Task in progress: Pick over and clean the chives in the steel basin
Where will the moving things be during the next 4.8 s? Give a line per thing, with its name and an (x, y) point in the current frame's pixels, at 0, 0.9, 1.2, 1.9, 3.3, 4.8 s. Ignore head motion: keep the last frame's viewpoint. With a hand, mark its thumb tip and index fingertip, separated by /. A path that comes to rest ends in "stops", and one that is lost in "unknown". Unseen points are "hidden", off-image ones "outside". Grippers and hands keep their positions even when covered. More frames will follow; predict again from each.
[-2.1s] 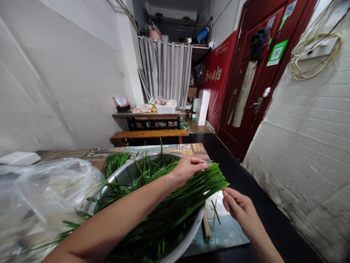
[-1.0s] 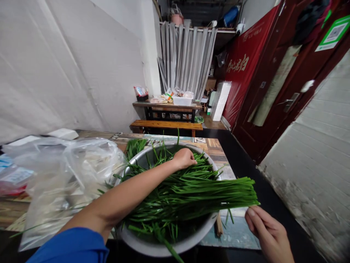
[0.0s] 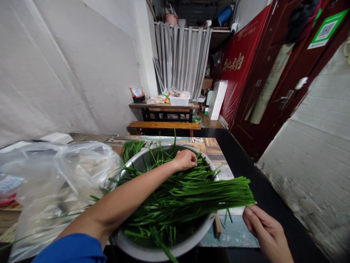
bunch of chives threaded on a skewer: (223, 194) (220, 192) (218, 191) (220, 192) (219, 188) (217, 192)
left hand: (196, 165)/(196, 164) (192, 159)/(193, 156) (192, 159)/(193, 159) (194, 174)/(195, 173) (229, 171)/(228, 169) (233, 176)/(231, 175)
right hand: (245, 212)/(248, 228) (243, 207)/(244, 220) (243, 206)/(247, 222) (243, 208)/(248, 224) (243, 203)/(244, 216) (243, 204)/(250, 225)

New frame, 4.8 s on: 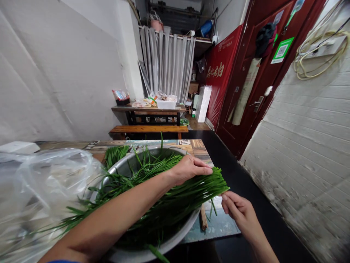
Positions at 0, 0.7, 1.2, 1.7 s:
bunch of chives threaded on a skewer: (201, 188) (206, 192) (204, 185) (186, 178)
left hand: (213, 172)/(212, 171) (197, 161)/(199, 158) (191, 177)/(199, 163) (177, 227)/(186, 216)
right hand: (223, 196)/(229, 213) (227, 201)/(231, 216) (227, 195)/(231, 208) (213, 159)/(209, 158)

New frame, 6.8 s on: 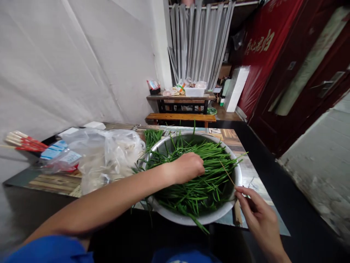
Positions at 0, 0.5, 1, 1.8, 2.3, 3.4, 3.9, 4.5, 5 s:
thin bamboo skewer: (227, 174) (243, 176) (230, 168) (230, 166) (229, 167) (229, 185) (252, 180) (232, 164) (235, 166)
right hand: (239, 198)/(235, 190) (250, 196)/(245, 193) (244, 193)/(237, 184) (244, 192)/(235, 177) (245, 193)/(235, 178) (259, 207)/(245, 198) (273, 201)/(262, 191) (248, 187)/(239, 178) (250, 189)/(242, 180)

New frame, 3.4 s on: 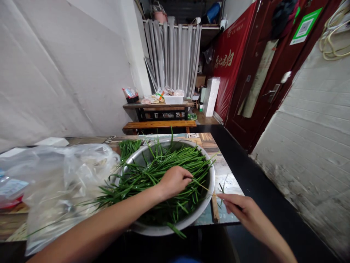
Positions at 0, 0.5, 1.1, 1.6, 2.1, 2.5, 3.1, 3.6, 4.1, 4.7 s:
thin bamboo skewer: (204, 187) (224, 179) (206, 167) (209, 169) (214, 172) (206, 164) (207, 169) (206, 167) (205, 162) (203, 163)
left hand: (192, 179)/(195, 179) (194, 162)/(194, 163) (199, 160)/(200, 160) (196, 162)/(197, 163) (189, 158)/(188, 159) (195, 154)/(195, 155) (178, 152)/(179, 151) (190, 154)/(191, 156) (193, 154)/(194, 153) (196, 155)/(196, 155)
right hand: (228, 202)/(218, 196) (240, 195)/(232, 187) (219, 186)/(213, 179) (222, 187)/(216, 180) (224, 188)/(220, 181) (219, 181)/(212, 174) (220, 186)/(214, 180) (219, 184)/(214, 179) (216, 179)/(210, 171) (216, 180)/(209, 173)

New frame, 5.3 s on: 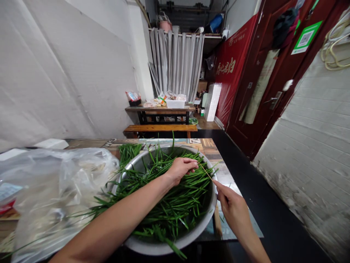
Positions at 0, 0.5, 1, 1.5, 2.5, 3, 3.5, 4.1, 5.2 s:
left hand: (198, 164)/(198, 163) (199, 166)/(200, 165) (212, 189)/(216, 187) (197, 165)/(198, 165) (202, 162)/(202, 161) (202, 163)/(203, 162) (202, 162)/(203, 161) (205, 167)/(205, 164) (194, 163)/(194, 160)
right hand: (220, 191)/(212, 183) (220, 191)/(211, 182) (218, 190)/(213, 182) (220, 188)/(216, 190) (220, 188)/(213, 185) (219, 189)/(214, 188) (220, 189)/(214, 186) (220, 188)/(214, 185) (219, 184)/(217, 177)

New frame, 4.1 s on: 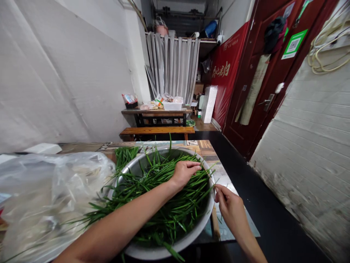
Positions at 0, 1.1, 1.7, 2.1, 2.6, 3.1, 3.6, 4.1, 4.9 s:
left hand: (202, 168)/(202, 165) (191, 165)/(192, 162) (192, 166)/(193, 167) (192, 167)/(193, 167) (194, 165)/(194, 163) (197, 167)/(197, 164) (199, 168)/(198, 165) (208, 177)/(207, 173) (193, 172)/(193, 170)
right hand: (217, 189)/(211, 187) (216, 185)/(214, 179) (216, 186)/(214, 174) (216, 188)/(211, 177) (216, 188)/(209, 181) (216, 188)/(208, 181) (216, 188)/(210, 180) (218, 187)/(218, 171) (217, 183)/(214, 186)

